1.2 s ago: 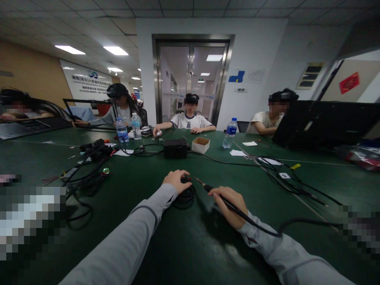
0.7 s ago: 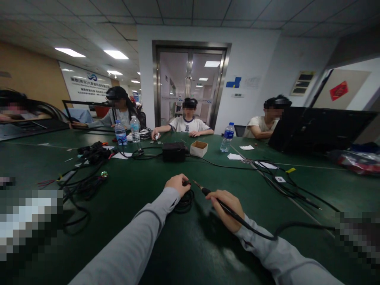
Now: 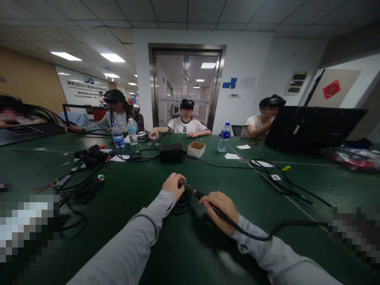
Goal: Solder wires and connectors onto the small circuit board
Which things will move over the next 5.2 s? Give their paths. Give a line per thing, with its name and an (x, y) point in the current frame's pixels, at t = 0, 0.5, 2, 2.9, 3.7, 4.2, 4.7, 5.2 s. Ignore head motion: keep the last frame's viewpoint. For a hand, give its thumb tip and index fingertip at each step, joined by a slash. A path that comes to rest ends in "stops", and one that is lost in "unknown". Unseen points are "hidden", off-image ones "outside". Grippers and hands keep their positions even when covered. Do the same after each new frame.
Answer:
coiled black cable with connector: (180, 203) (180, 202) (180, 203) (181, 202) (180, 203) (181, 202) (156, 189) (124, 174)
left hand: (181, 187)/(185, 182) (181, 187)/(185, 182) (181, 187)/(184, 183) (181, 188)/(185, 183) (181, 187)/(185, 183) (185, 188)/(181, 178) (165, 195)/(168, 185) (119, 185)/(101, 181)
right hand: (206, 201)/(200, 205) (204, 201)/(199, 204) (203, 202)/(199, 206) (205, 202)/(201, 207) (206, 202)/(201, 207) (210, 198)/(205, 202) (210, 195)/(205, 199) (209, 195)/(205, 198)

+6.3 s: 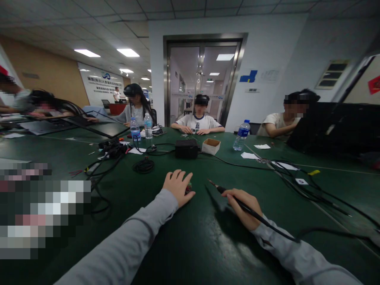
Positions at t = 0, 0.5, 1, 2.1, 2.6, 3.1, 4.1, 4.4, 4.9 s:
black and red wire bundle with small circuit board: (186, 188) (193, 188) (194, 184) (202, 183) stops
left hand: (194, 192)/(192, 174) (202, 197)/(195, 176) (202, 191)/(197, 178) (206, 191)/(203, 181) stops

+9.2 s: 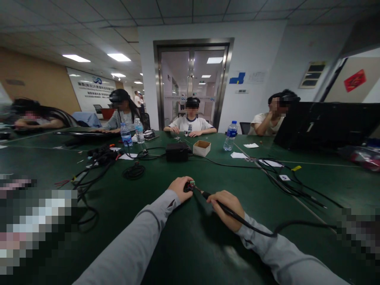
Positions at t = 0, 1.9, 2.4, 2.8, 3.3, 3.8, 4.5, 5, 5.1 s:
coiled black cable with connector: (134, 172) (134, 172) (150, 174) (175, 192) (177, 198) (186, 202) stops
black and red wire bundle with small circuit board: (189, 187) hidden (101, 188) stops

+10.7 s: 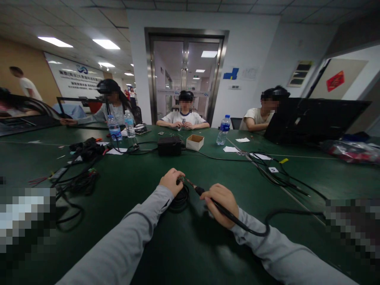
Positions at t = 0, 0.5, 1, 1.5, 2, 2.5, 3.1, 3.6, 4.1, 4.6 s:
coiled black cable with connector: (178, 199) (176, 195) (139, 180) (108, 167) stops
black and red wire bundle with small circuit board: (83, 184) (83, 184) (98, 185) (113, 187) (143, 184) (175, 181) stops
left hand: (180, 183)/(184, 177) (183, 209)/(192, 197) unknown
right hand: (207, 196)/(201, 201) (211, 190)/(205, 194) (209, 190)/(203, 194) (208, 190)/(203, 194) (210, 190)/(204, 194) (209, 190)/(203, 194) (207, 194)/(201, 198) (202, 196)/(197, 199) stops

